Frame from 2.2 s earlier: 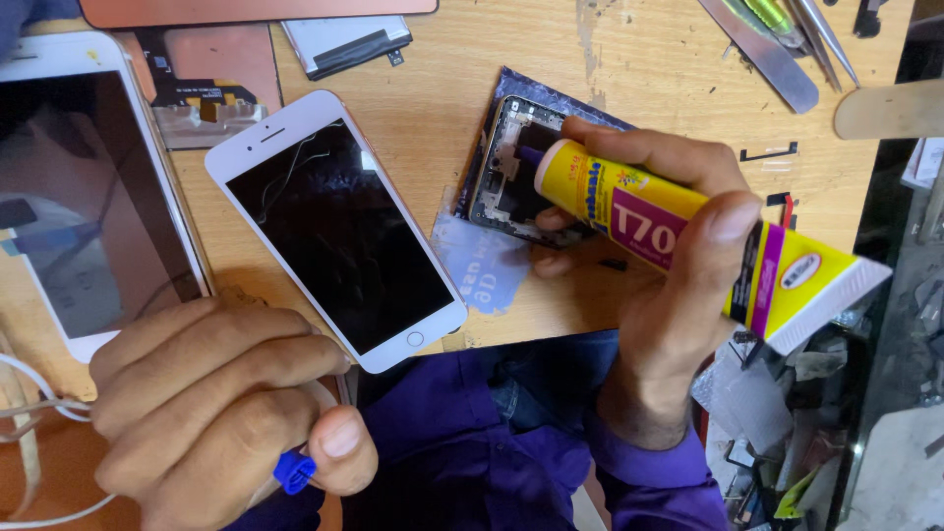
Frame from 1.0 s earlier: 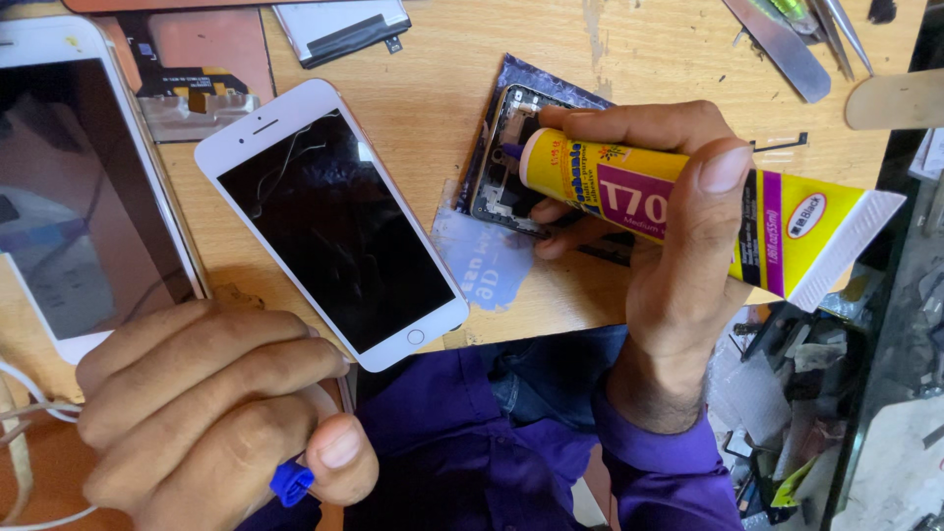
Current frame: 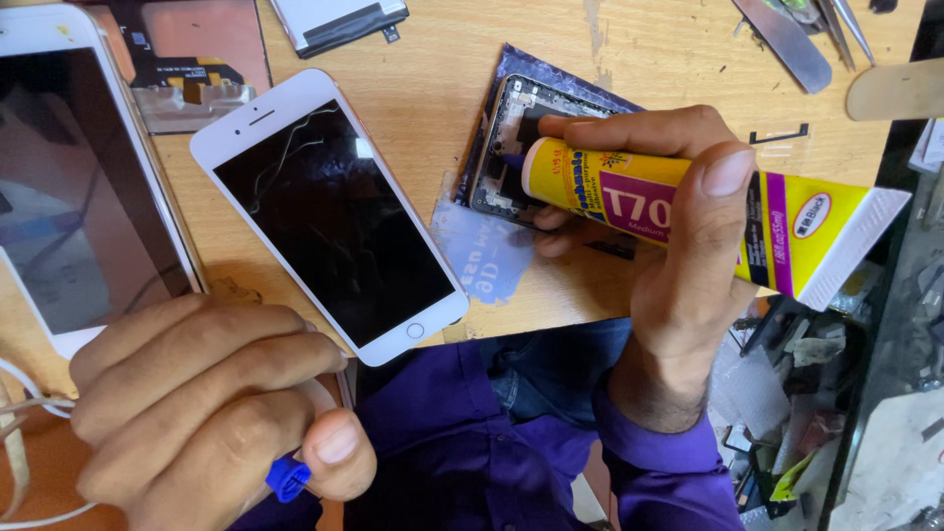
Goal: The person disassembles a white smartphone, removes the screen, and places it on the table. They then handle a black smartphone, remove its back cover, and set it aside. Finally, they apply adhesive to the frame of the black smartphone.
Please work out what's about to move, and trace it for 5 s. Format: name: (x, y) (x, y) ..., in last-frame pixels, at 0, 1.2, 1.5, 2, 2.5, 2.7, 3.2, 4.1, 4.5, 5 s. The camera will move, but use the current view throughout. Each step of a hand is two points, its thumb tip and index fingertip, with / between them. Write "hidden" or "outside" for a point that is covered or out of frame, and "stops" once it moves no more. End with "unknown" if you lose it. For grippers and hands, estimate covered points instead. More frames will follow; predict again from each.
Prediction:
yellow T7000 glue tube: (705, 208) (695, 221) (690, 220) (686, 219) (683, 225) (677, 229) (675, 235) (675, 245) stops
right hand: (748, 166)/(597, 152) (727, 168)/(586, 174) (725, 146)/(582, 169) (709, 174)/(575, 167) (708, 187)/(572, 174) (704, 170)/(568, 179) (699, 179)/(567, 182) (696, 215)/(567, 195) (698, 210)/(568, 196) (702, 210)/(570, 189)

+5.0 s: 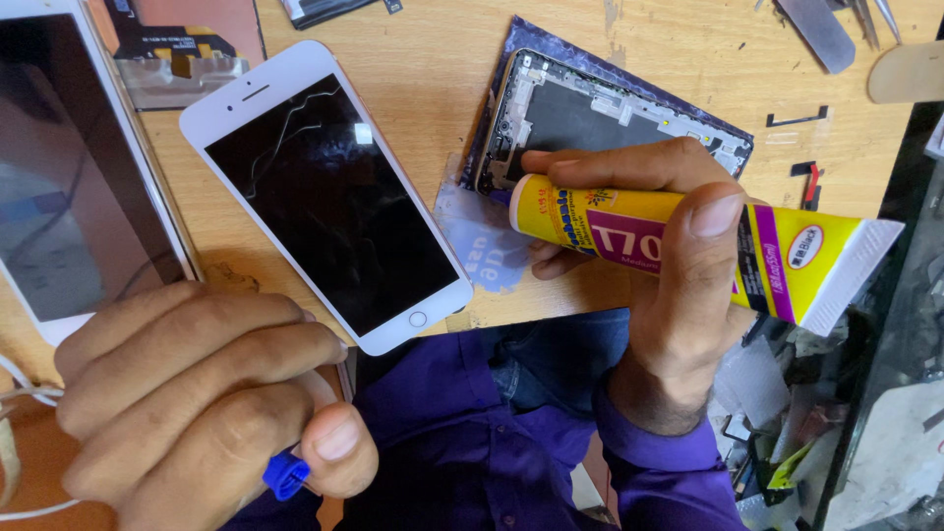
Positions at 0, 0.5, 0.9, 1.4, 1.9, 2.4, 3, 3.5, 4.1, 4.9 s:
yellow T7000 glue tube: (696, 237) (699, 239) (703, 239) (711, 243) (730, 252) (749, 267) (768, 276) (776, 278) (783, 291) (782, 302)
small blue glue cap with pin: (285, 475) (282, 473) (283, 469) (285, 466) (285, 468) (279, 473) (272, 458) (259, 440) (251, 435) (243, 429)
left hand: (357, 386)/(287, 393) (357, 382)/(285, 394) (359, 380)/(288, 389) (357, 373)/(287, 383) (359, 385)/(288, 384) (359, 400)/(294, 375) (351, 389)/(283, 371) (343, 363)/(275, 360) (341, 357)/(272, 354) (323, 359)/(259, 345)
right hand: (732, 195)/(580, 177) (736, 196)/(585, 183) (736, 204)/(587, 188) (755, 205)/(598, 187) (769, 222)/(615, 198) (791, 241)/(637, 212) (819, 246)/(650, 218) (828, 251)/(655, 222) (839, 264)/(668, 226) (854, 268)/(675, 220)

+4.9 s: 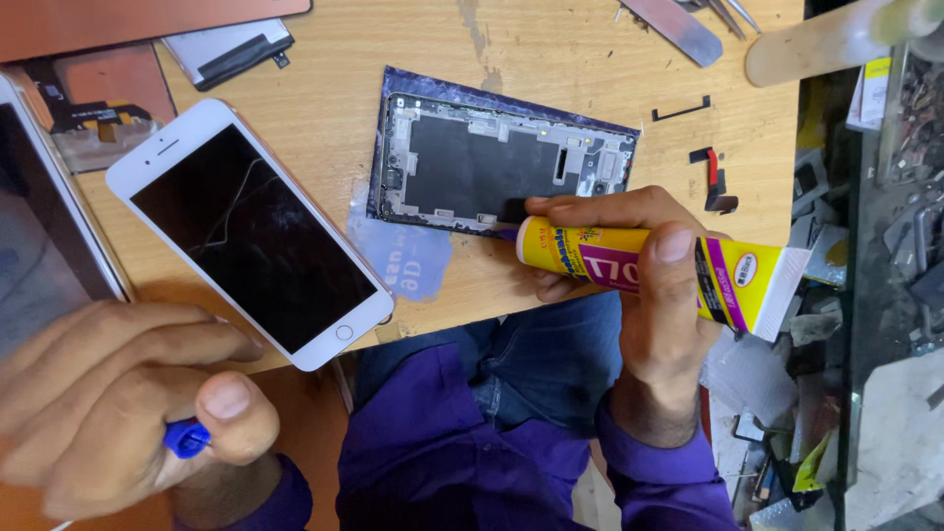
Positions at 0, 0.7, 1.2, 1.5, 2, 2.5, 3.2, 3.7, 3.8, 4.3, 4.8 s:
yellow T7000 glue tube: (656, 267) (676, 275) (682, 278) (689, 283) (703, 289) (719, 294) (737, 297) (749, 300) stops
small blue glue cap with pin: (186, 438) (172, 432) (167, 426) (159, 430) (151, 423) (127, 421) (93, 416) (85, 420) (84, 422) (79, 429) (85, 434)
left hand: (249, 368)/(206, 369) (238, 361)/(201, 355) (233, 361)/(195, 347) (223, 359)/(189, 356) (218, 353)/(183, 351) (218, 353)/(173, 349) (208, 388)/(178, 337) (208, 387)/(177, 339) (208, 385)/(178, 338) (205, 380)/(178, 342) (200, 375)/(174, 347)
right hand: (684, 224)/(571, 211) (708, 234)/(589, 217) (719, 242)/(595, 222) (730, 249)/(602, 225) (748, 258)/(619, 230) (766, 265)/(634, 229) (782, 271)/(655, 232) (795, 274)/(669, 242) (795, 275)/(670, 241) (809, 272)/(678, 243) (807, 274)/(673, 243)

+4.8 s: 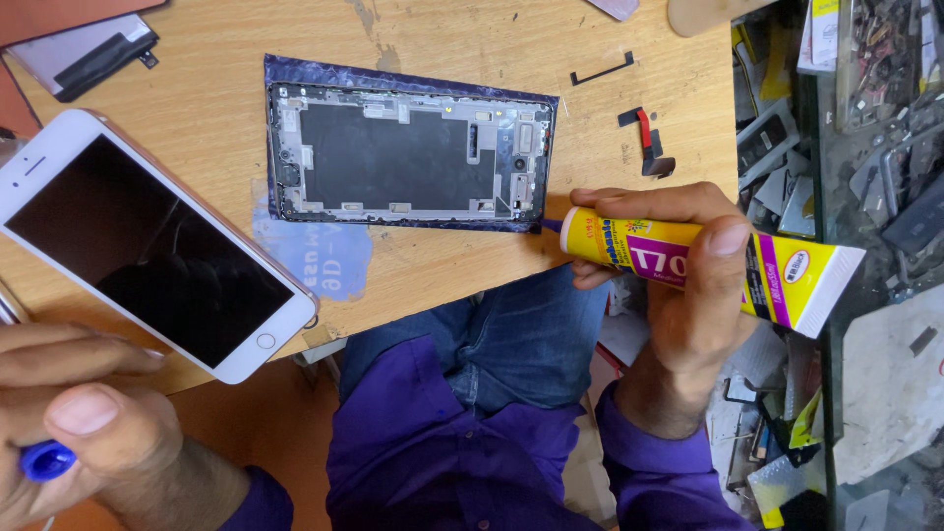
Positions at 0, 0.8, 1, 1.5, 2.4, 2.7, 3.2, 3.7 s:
yellow T7000 glue tube: (705, 261) (693, 347) (666, 390) (668, 434) (663, 433) (663, 428) (660, 438) (653, 447)
small blue glue cap with pin: (47, 460) (17, 463) outside (497, 488) (516, 495) (520, 488) (537, 455) (531, 489)
left hand: (160, 393)/(139, 368) (72, 466)/(72, 401) outside/(117, 455) (512, 480)/(513, 476) (533, 486)/(530, 477) (532, 474)/(533, 471) (512, 442)/(535, 447) (544, 522)/(526, 483)
right hand: (745, 224)/(623, 210) (714, 385)/(687, 304) (676, 430)/(650, 352) (670, 479)/(627, 385) (660, 477)/(617, 383) (659, 470)/(618, 380) (614, 468)/(612, 381) (603, 488)/(603, 395)

